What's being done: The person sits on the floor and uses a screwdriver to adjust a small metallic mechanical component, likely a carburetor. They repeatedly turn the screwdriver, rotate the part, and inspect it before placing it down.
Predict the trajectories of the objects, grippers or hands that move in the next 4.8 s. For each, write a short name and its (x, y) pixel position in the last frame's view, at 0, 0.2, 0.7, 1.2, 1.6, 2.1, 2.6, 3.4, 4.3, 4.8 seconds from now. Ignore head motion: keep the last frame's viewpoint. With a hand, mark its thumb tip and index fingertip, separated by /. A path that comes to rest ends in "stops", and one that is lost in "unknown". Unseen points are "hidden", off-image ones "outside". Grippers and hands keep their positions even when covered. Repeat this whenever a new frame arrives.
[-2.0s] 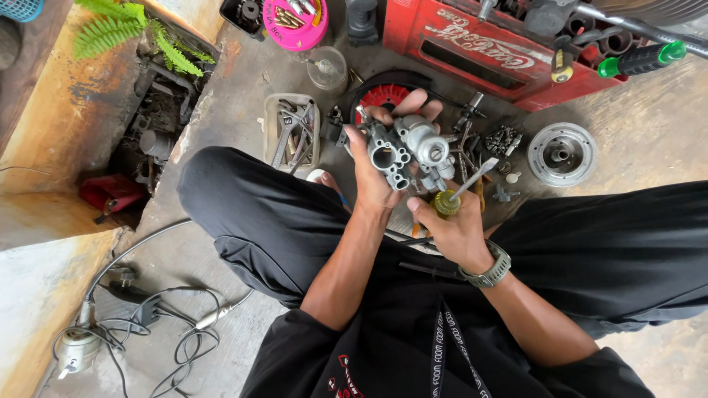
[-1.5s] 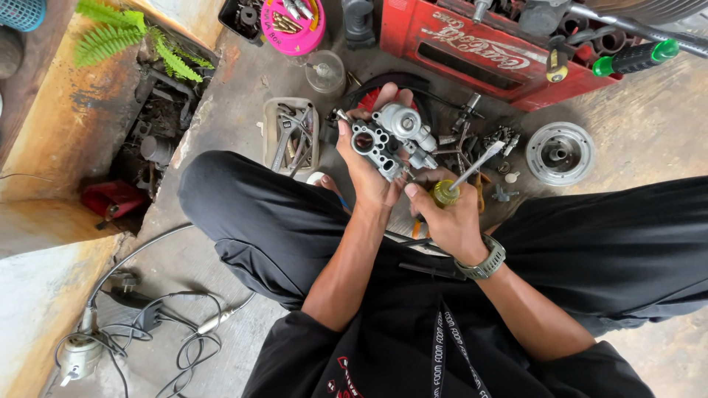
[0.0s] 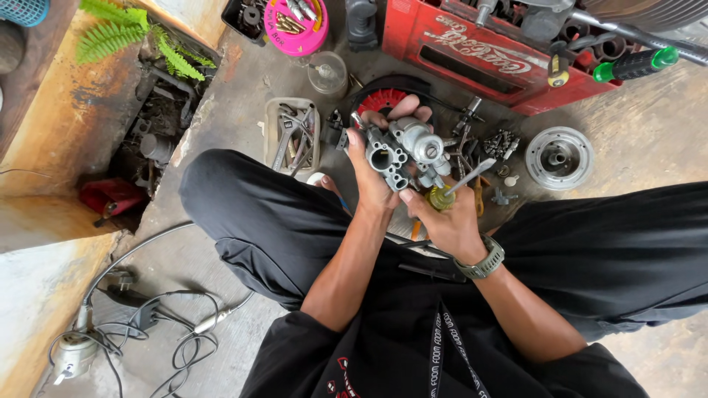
grey metal carburetor: (403, 153) (400, 151) (397, 153) (398, 150) (398, 148) (396, 147) (416, 149) (425, 150) (408, 158) (411, 165)
yellow-handled flathead screwdriver: (449, 192) (452, 196) (451, 195) (448, 193) (449, 194) (445, 192) (497, 164) (511, 178) (502, 180) (488, 198)
left hand: (348, 131)/(384, 127) (349, 132)/(383, 126) (343, 130)/(379, 125) (346, 130)/(380, 125) (346, 130)/(381, 125) (346, 128)/(380, 123) (370, 124)/(405, 117) (413, 150)/(411, 110) (432, 181)/(394, 127) (441, 192)/(380, 144)
right hand: (404, 191)/(413, 205) (409, 193)/(418, 201) (405, 195)/(412, 201) (406, 189)/(413, 196) (412, 194)/(416, 197) (403, 198)/(416, 193) (441, 164)/(460, 116) (451, 178)/(455, 150) (448, 179)/(451, 148) (441, 189)/(457, 154)

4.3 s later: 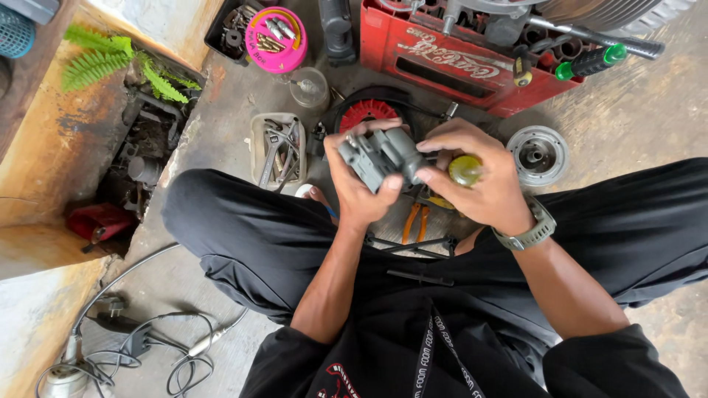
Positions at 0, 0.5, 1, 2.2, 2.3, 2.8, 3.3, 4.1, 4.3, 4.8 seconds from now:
grey metal carburetor: (381, 157) (384, 164) (388, 177) (418, 143) (418, 141) (414, 140) (415, 133) (421, 123) stops
yellow-handled flathead screwdriver: (468, 171) (459, 191) (467, 190) (469, 105) (468, 103) (462, 96) (460, 87) (470, 82) stops
left hand: (404, 177)/(366, 129) (413, 187)/(354, 145) (428, 200)/(358, 168) (370, 127)/(383, 120) (373, 127)/(385, 126) (365, 127)/(381, 123) (364, 126)/(396, 129) (377, 132)/(417, 142) (381, 133)/(421, 136) (382, 134)/(423, 137)
right hand: (419, 174)/(419, 145) (415, 185)/(426, 151) (418, 185)/(423, 152) (445, 116)/(459, 123) (435, 115)/(449, 111) (428, 108)/(446, 114) (431, 97)/(430, 105) (440, 72)/(477, 108) (447, 75)/(435, 78) (452, 76)/(437, 74)

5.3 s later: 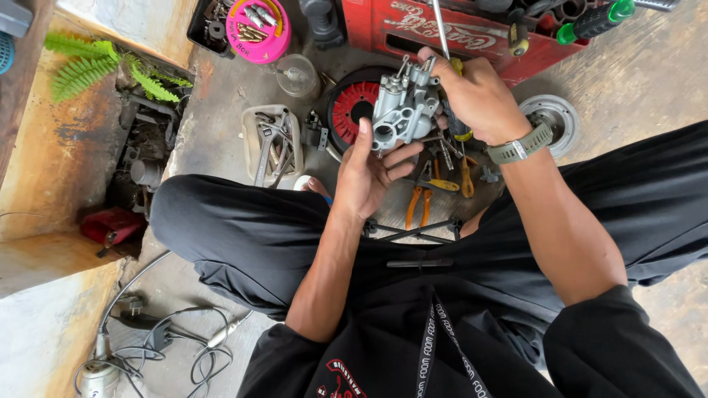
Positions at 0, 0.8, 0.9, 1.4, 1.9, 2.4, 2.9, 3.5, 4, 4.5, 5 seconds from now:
grey metal carburetor: (404, 107) (391, 117) (391, 119) (328, 104) (338, 104) (336, 106) (353, 106) (424, 128) (402, 123) (289, 56) (289, 59)
yellow-handled flathead screwdriver: (450, 62) (433, 76) (433, 77) (435, 99) (438, 145) stops
left hand: (365, 122)/(401, 137) (357, 123)/(396, 118) (359, 124)/(390, 116) (311, 120)/(315, 90) (307, 110)/(327, 93) (297, 108)/(327, 91) (323, 106)/(361, 91) (441, 157)/(405, 86) (410, 148)/(390, 97) (310, 67)/(270, 42) (305, 71)/(270, 46)
right hand: (423, 51)/(441, 89) (410, 72)/(407, 102) (404, 66)/(438, 106) (421, 112)/(442, 93) (431, 154)/(448, 155) (435, 153)/(448, 141) (491, 89)/(483, 95) (462, 143)/(454, 98) (453, 131)/(445, 98) (451, 114)/(447, 91) (446, 107)/(442, 89)

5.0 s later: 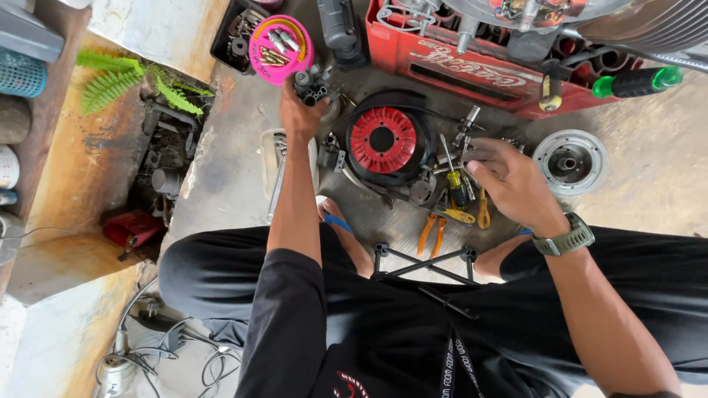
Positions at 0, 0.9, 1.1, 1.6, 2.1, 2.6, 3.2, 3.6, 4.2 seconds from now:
small metal carburetor cover: (512, 205) (512, 205) (512, 205) (512, 205) (512, 205) (512, 205) (509, 201) (494, 188) (475, 154)
left hand: (328, 98)/(294, 73) (328, 105)/(294, 74) (332, 107)/(282, 80) (436, 115)/(425, 103) (507, 165)/(505, 154) (501, 152)/(504, 139) (502, 165)/(506, 156) (503, 174)/(507, 186) (475, 135)/(486, 152)
right hand: (472, 166)/(469, 143) (479, 170)/(479, 145) (477, 175)/(476, 148) (607, 180)/(602, 158) (557, 163)/(551, 168) (534, 211)/(521, 193) (521, 195)/(517, 192) (514, 188)/(504, 177) (513, 177)/(522, 171)

